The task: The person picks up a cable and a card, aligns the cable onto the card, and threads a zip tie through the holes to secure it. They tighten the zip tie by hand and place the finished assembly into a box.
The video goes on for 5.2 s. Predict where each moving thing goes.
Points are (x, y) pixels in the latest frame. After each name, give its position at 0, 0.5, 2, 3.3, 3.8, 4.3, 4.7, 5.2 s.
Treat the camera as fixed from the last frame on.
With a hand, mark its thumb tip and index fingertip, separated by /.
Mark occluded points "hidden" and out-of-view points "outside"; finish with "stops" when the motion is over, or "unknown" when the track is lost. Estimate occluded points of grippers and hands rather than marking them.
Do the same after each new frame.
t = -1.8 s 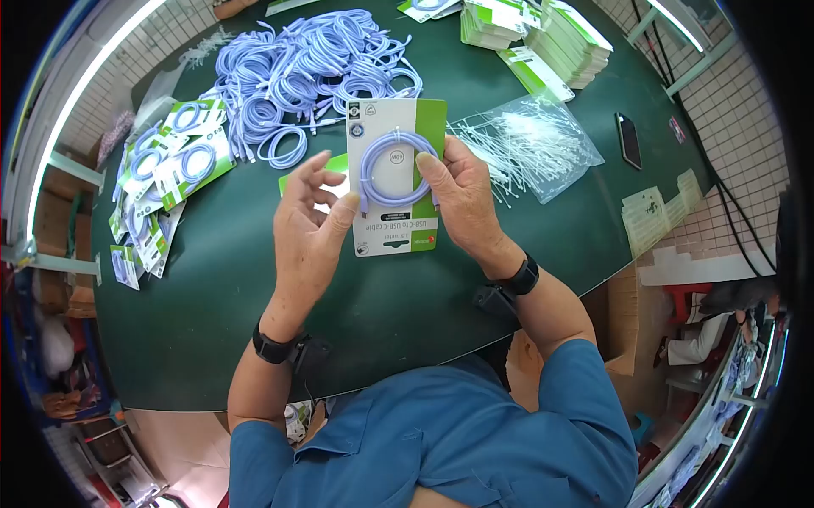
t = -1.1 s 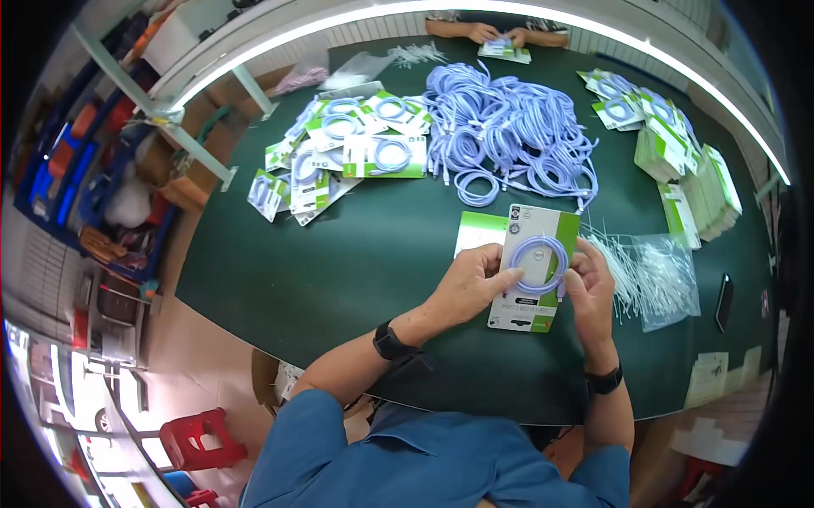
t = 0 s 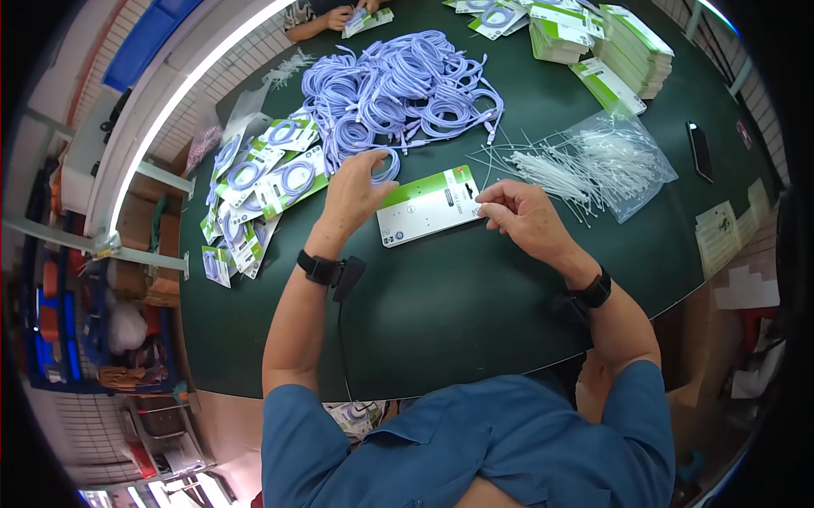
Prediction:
coiled purple cable: (384, 165) (365, 144) (465, 221) (457, 206) (461, 219) (459, 228) stops
left hand: (392, 176)/(383, 159) (373, 141)/(367, 155) (456, 205)/(449, 188) (398, 187)/(442, 219) (406, 189)/(436, 227) (402, 178)/(453, 187) (461, 203)/(461, 186) (459, 211)/(463, 197)
right hand: (485, 208)/(479, 204) (483, 211)/(477, 206) (482, 241)/(469, 226) (489, 194)/(462, 205) (489, 186)/(467, 185) (471, 211)/(458, 217) (474, 204)/(459, 210) (470, 209)/(461, 195)

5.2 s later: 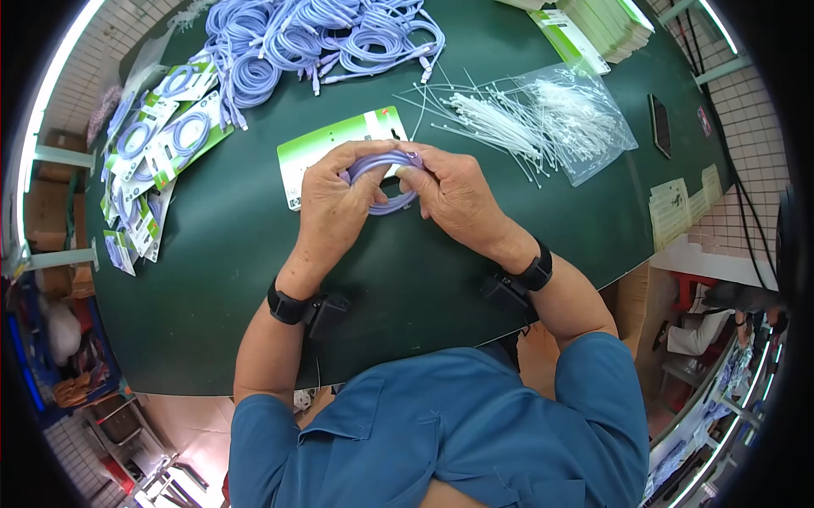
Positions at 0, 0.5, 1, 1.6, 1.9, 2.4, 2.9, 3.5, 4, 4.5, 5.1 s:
coiled purple cable: (383, 182) (393, 186) (381, 195) (366, 218) (373, 197) (466, 157) (419, 175) (416, 176) (358, 169) (341, 190) (356, 200)
left hand: (385, 166)/(391, 148) (388, 155)/(394, 142) (389, 186)/(385, 157) (354, 205)/(360, 184) (364, 172)/(361, 137) (475, 183)/(465, 110) (429, 219)/(420, 180) (367, 189)/(372, 173) (381, 212)/(378, 192) (363, 248)/(383, 240) (366, 260)/(384, 250)
right hand: (400, 164)/(388, 145) (412, 157)/(399, 180) (404, 181)/(404, 217) (377, 231)/(383, 238) (388, 209)/(391, 219) (472, 122)/(451, 165) (423, 185)/(415, 131) (429, 224)/(412, 132) (460, 186)/(468, 179) (446, 215)/(460, 188) (400, 228)/(381, 217)

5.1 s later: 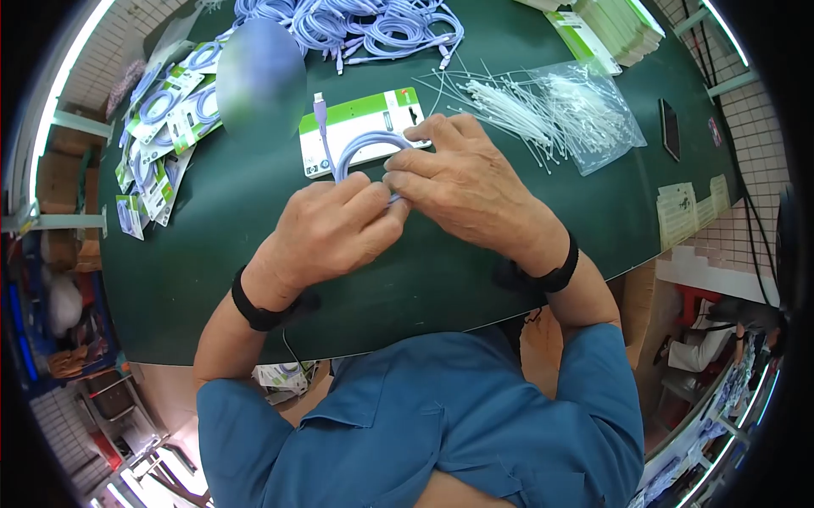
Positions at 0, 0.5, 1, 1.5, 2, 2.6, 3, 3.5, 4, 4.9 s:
coiled purple cable: (373, 159) (391, 167) (394, 153) (431, 111) (451, 99) (448, 84) (395, 121) (385, 147) stops
green and white backing card: (361, 130) (361, 130) (361, 130) (361, 130) (382, 127) (407, 163) (400, 176) (361, 207) (372, 175) (384, 152)
left hand: (377, 218)/(396, 207) (377, 209)/(397, 199) (379, 202)/(396, 193) (385, 169)/(386, 129) (368, 169)/(358, 109) (372, 178)/(376, 165) (386, 191)/(385, 183) (363, 210)/(388, 209) (371, 198)/(386, 180) (383, 143)/(387, 126)
right hand: (413, 190)/(396, 177) (413, 205)/(409, 181) (418, 194)/(417, 178) (447, 154)/(450, 137) (458, 133)/(465, 120) (454, 134)/(462, 118) (404, 162)/(409, 153) (399, 182)/(404, 176) (407, 193)/(407, 177) (394, 190)/(395, 168)

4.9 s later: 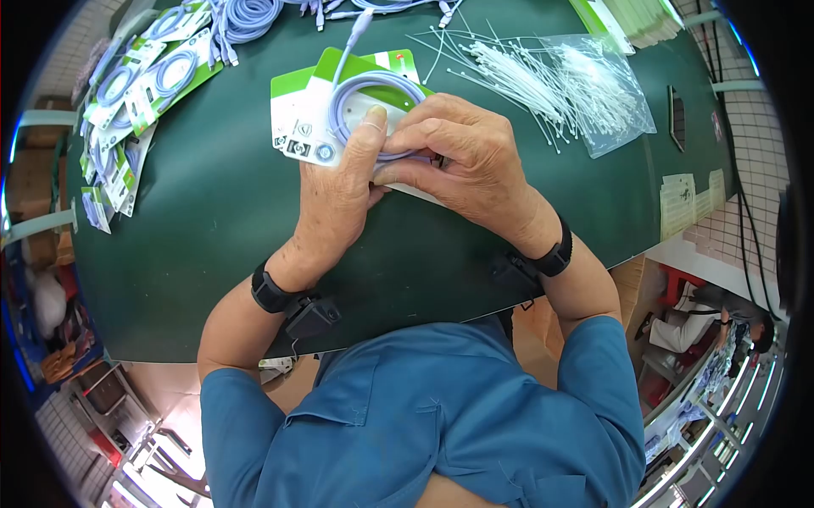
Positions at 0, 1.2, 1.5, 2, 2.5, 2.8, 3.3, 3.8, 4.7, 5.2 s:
coiled purple cable: (378, 116) (359, 111) (338, 100) (316, 89) (380, 206) (477, 267) hidden hidden (464, 282) (378, 64)
green and white backing card: (375, 124) (364, 117) (352, 108) (337, 95) (385, 163) (436, 240) (471, 306) (467, 309) (446, 232) (399, 59)
white zip tie: hidden hidden hidden (473, 78) (476, 79) (476, 104) (540, 211) (521, 243) (474, 168) (391, 135)
left hand: (375, 113)/(379, 90) (351, 108)/(348, 78) (332, 106)/(333, 91) (312, 95)/(317, 87) (359, 170)/(349, 137) (412, 239)/(438, 206) (425, 290)/(469, 277) (432, 290)/(469, 274) (433, 220)/(445, 184) (368, 58)/(364, 49)
right hand: (388, 171)/(390, 145) (411, 138)/(413, 123) (480, 79)/(485, 72) (475, 79)/(485, 80) (479, 84)/(479, 73) (482, 99)/(482, 90) (493, 221)/(513, 207) (479, 257)/(490, 236) (518, 130)/(528, 82) (412, 159)/(397, 154)

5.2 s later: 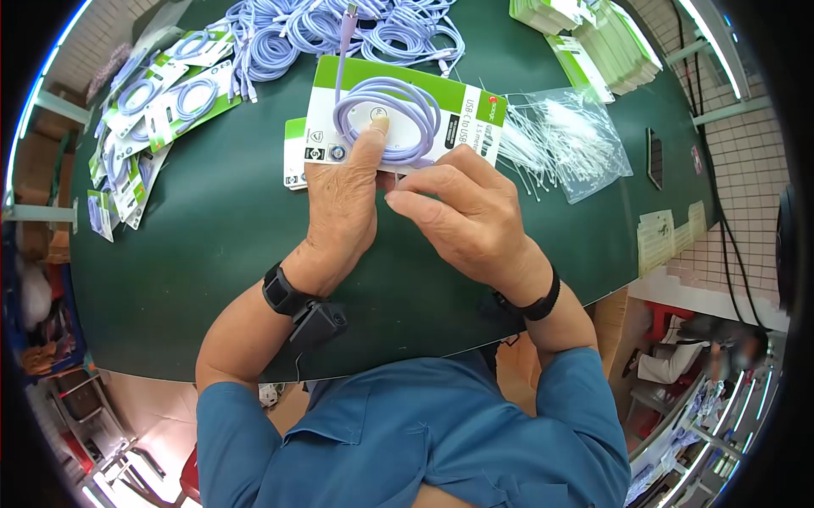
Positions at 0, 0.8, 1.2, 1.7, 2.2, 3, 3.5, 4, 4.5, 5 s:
coiled purple cable: (387, 122) (390, 133) (393, 136) (397, 136) (410, 142) (406, 136) (402, 135) (414, 141) (410, 151) (417, 143)
green and white backing card: (403, 117) (395, 128) (395, 127) (400, 136) (412, 138) (407, 128) (403, 127) (415, 137) (417, 150) (420, 136)
white zip tie: (396, 184) (390, 188) (401, 203) (403, 173) (405, 175) (403, 216) (410, 217) (416, 173) (431, 139) (417, 177)
left hand: (379, 117)/(376, 107) (381, 132)/(376, 119) (382, 136)/(375, 121) (392, 146)/(390, 132) (397, 147)/(396, 138) (393, 135)/(387, 121) (387, 137)/(378, 124) (405, 154)/(399, 130) (406, 155)/(411, 147) (409, 151)/(411, 142)
right hand: (410, 205)/(400, 201) (405, 197)/(395, 193) (406, 191)/(399, 187) (406, 177)/(415, 167) (414, 181)/(421, 173) (401, 206)/(407, 200) (394, 214)/(410, 208) (407, 181)/(427, 174) (427, 160)/(426, 150) (437, 177)/(420, 165)

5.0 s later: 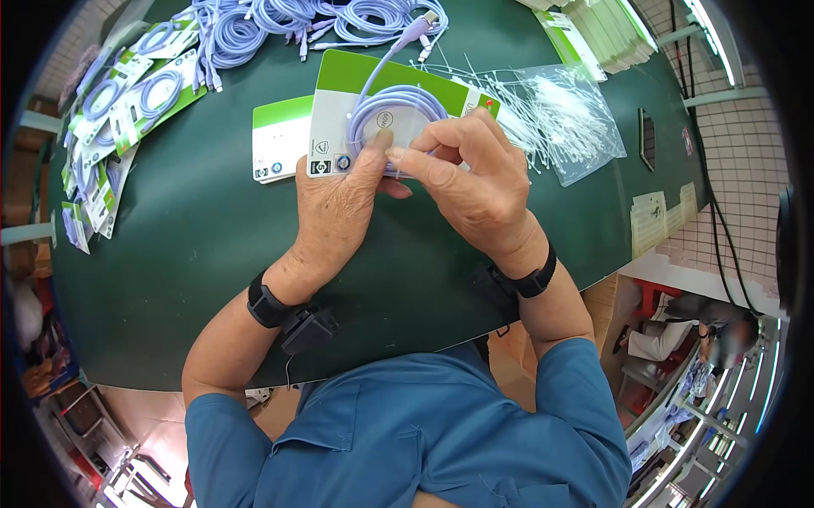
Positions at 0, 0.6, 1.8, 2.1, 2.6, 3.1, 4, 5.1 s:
coiled purple cable: (397, 126) (396, 126) (402, 130) (404, 134) (404, 135) (431, 171) (426, 155) (419, 148)
green and white backing card: (401, 118) (396, 115) (402, 122) (407, 125) (414, 122) (442, 161) (431, 156) (425, 145)
white zip tie: (398, 165) (406, 188) (401, 180) (400, 179) (397, 178) (417, 209) hidden hidden
left hand: (389, 136)/(391, 124) (377, 127)/(381, 115) (388, 141)/(395, 133) (390, 144)/(399, 137) (387, 136)/(392, 122) (419, 167)/(417, 136) (434, 192)/(415, 148) (418, 167)/(406, 134)
right hand: (421, 164)/(401, 152) (421, 194)/(415, 182) (416, 169)/(410, 162) (417, 169)/(409, 160) (544, 76)/(543, 64) (499, 189)/(453, 156) (415, 210)/(401, 151) (422, 149)/(416, 130)

